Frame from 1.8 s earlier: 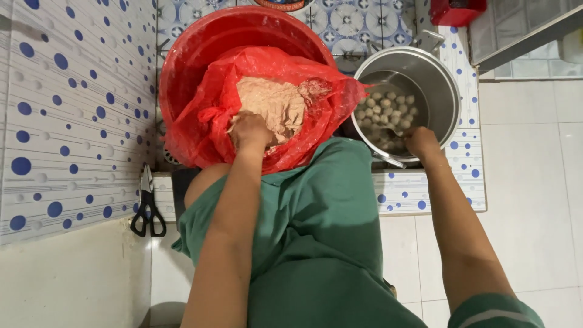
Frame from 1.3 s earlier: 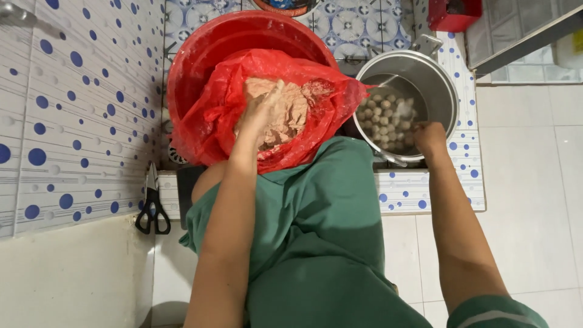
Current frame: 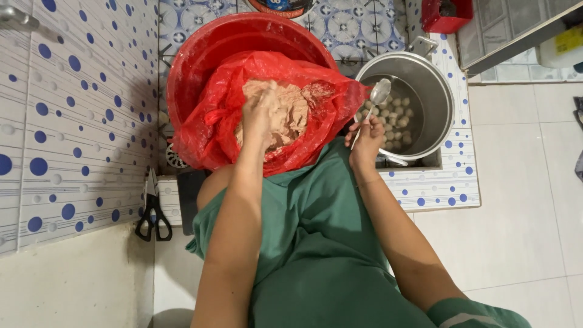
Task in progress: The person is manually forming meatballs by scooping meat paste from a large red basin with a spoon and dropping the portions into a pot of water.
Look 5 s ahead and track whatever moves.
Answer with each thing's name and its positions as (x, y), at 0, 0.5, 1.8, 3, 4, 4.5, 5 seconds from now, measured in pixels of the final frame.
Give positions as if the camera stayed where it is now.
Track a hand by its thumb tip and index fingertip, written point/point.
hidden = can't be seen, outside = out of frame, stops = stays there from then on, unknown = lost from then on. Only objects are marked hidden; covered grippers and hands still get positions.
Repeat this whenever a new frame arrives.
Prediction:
metal spoon: (374, 102) (373, 97) (370, 98) (369, 95) (369, 94) (369, 94) (347, 83)
left hand: (277, 79)/(276, 99) (275, 108)/(273, 101) (300, 93)/(280, 97) (294, 91)/(293, 96) (299, 92)/(294, 100) (292, 108)/(286, 104) (297, 96)/(290, 96)
right hand: (370, 119)/(368, 116) (367, 119)/(366, 114) (366, 118)/(363, 114) (365, 118)/(363, 114) (364, 118)/(362, 114) (364, 118)/(363, 114) (356, 114)/(352, 108)

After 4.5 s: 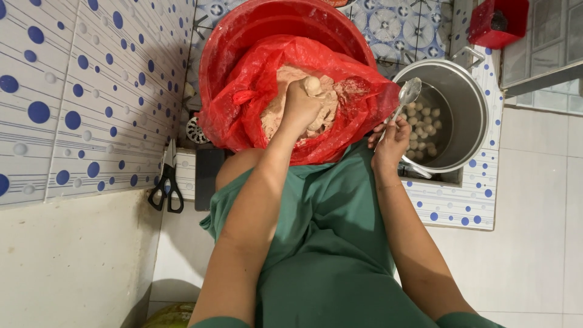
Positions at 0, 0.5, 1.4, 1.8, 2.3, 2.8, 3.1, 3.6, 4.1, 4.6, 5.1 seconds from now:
metal spoon: (406, 97) (390, 82) (329, 78) (325, 91) (391, 93) (422, 128) (433, 105) (332, 130) (342, 115) (345, 112) (345, 106)
raw meatball: hidden hidden (314, 83) (314, 88) (383, 84) hidden hidden hidden hidden hidden hidden
left hand: (328, 99)/(323, 94) (337, 87)/(329, 86) (336, 94)/(325, 93) (318, 98)/(319, 94) (318, 98)/(317, 97) (313, 104)/(315, 101) (321, 102)/(318, 100) (330, 100)/(320, 93) (342, 92)/(337, 86) (322, 92)/(303, 82) (311, 75)/(295, 77)
right hand: (396, 121)/(395, 116) (393, 115)/(390, 108) (353, 102)/(346, 95) (346, 112)/(338, 106) (409, 117)/(406, 108) (434, 144)/(430, 139) (440, 127)/(438, 120) (350, 142)/(345, 136) (361, 130)/(355, 125) (362, 131)/(359, 125) (358, 128)/(355, 120)

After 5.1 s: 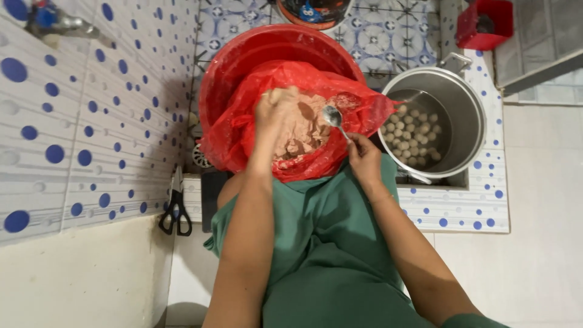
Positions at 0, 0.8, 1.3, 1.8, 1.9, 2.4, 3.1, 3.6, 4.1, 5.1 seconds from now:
metal spoon: (336, 122) (340, 119) (340, 119) (339, 119) (338, 118) (338, 119) (336, 119) (336, 119) (340, 120) (307, 100)
left hand: (298, 98)/(284, 100) (296, 113)/(291, 106) (313, 95)/(307, 97) (315, 109)/(305, 114) (322, 108)/(304, 107) (320, 112)/(309, 99) (314, 103)/(310, 110) (317, 120)/(311, 108) (307, 106)/(305, 108) (320, 115)/(313, 116)
right hand: (350, 143)/(347, 134) (352, 140)/(349, 133) (352, 140)/(349, 133) (352, 139)/(348, 133) (353, 139)/(349, 133) (350, 140)/(347, 134) (349, 139)/(346, 134) (349, 140)/(346, 135) (353, 142)/(350, 135) (331, 122)/(325, 117)

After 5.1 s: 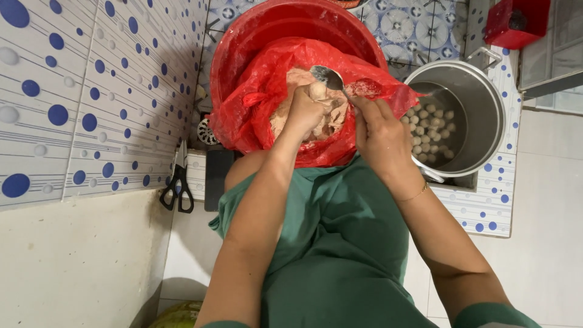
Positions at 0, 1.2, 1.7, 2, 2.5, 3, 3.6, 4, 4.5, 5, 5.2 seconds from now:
metal spoon: (333, 82) (438, 122) (438, 130) (420, 143) (460, 123) (446, 129) (374, 121) (352, 135) (360, 119) (350, 110) (352, 107)
raw meatball: (318, 90) (431, 115) hidden hidden hidden hidden hidden hidden hidden hidden hidden
left hand: (340, 101)/(333, 101) (328, 111)/(328, 108) (329, 113)/(328, 113) (329, 113)/(327, 115) (332, 115)/(330, 117) (328, 117)/(329, 116) (344, 107)/(331, 98) (347, 113)/(353, 101) (314, 77)/(306, 63) (343, 96)/(329, 85) (338, 103)/(332, 96)
right hand: (357, 108)/(351, 102) (451, 140)/(447, 134) (448, 144)/(443, 139) (433, 150)/(428, 147) (470, 131)/(467, 121) (458, 144)/(454, 138) (398, 140)/(394, 133) (370, 141)/(364, 137) (382, 137)/(378, 132) (363, 132)/(359, 125) (364, 131)/(360, 124)

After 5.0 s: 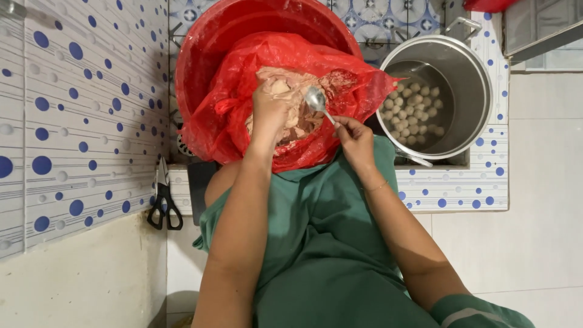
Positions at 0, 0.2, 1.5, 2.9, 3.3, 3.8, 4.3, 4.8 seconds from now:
metal spoon: (320, 105) (321, 102) (320, 100) (322, 101) (321, 101) (316, 88) (302, 83) (313, 105)
raw meatball: hidden hidden hidden hidden hidden hidden (291, 91) (302, 103)
left hand: (307, 93)/(292, 84) (304, 101)/(296, 95) (295, 79)/(300, 100) (314, 101)/(303, 90) (316, 96)/(295, 94) (310, 94)/(301, 89) (320, 105)/(308, 104) (305, 114)/(303, 111)
right hand: (337, 126)/(332, 119) (337, 125)/(332, 118) (336, 122)/(331, 116) (335, 122)/(330, 116) (336, 123)/(331, 116) (343, 114)/(334, 105) (334, 106)/(323, 99) (337, 123)/(331, 118)

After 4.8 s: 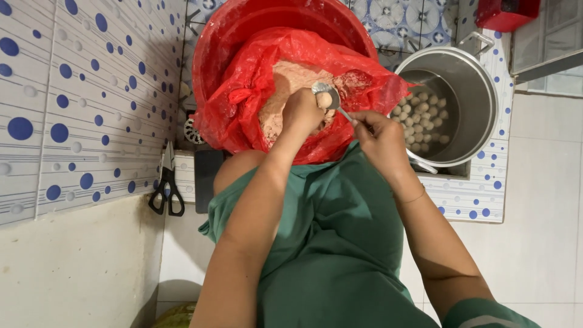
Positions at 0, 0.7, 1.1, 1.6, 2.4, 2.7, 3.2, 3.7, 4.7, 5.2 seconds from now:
metal spoon: (334, 103) (429, 120) (430, 119) (371, 108) (331, 128) (328, 128) (334, 101) (316, 124) (349, 100) (348, 100)
raw meatball: (323, 99) (420, 114) hidden hidden hidden hidden hidden hidden hidden hidden
left hand: (322, 112)/(320, 109) (320, 112)/(323, 107) (320, 114)/(325, 110) (347, 104)/(330, 98) (312, 97)/(309, 96) (307, 93)/(307, 92) (287, 76)/(309, 86) (288, 83)/(302, 87) (322, 80)/(308, 75) (332, 80)/(323, 77)
right hand: (357, 123)/(351, 117) (441, 133)/(439, 127) (440, 133)/(435, 127) (387, 131)/(385, 123) (346, 148)/(341, 139) (340, 149)/(333, 139) (357, 136)/(350, 123) (343, 148)/(333, 137) (362, 128)/(359, 120) (358, 126)/(357, 117)

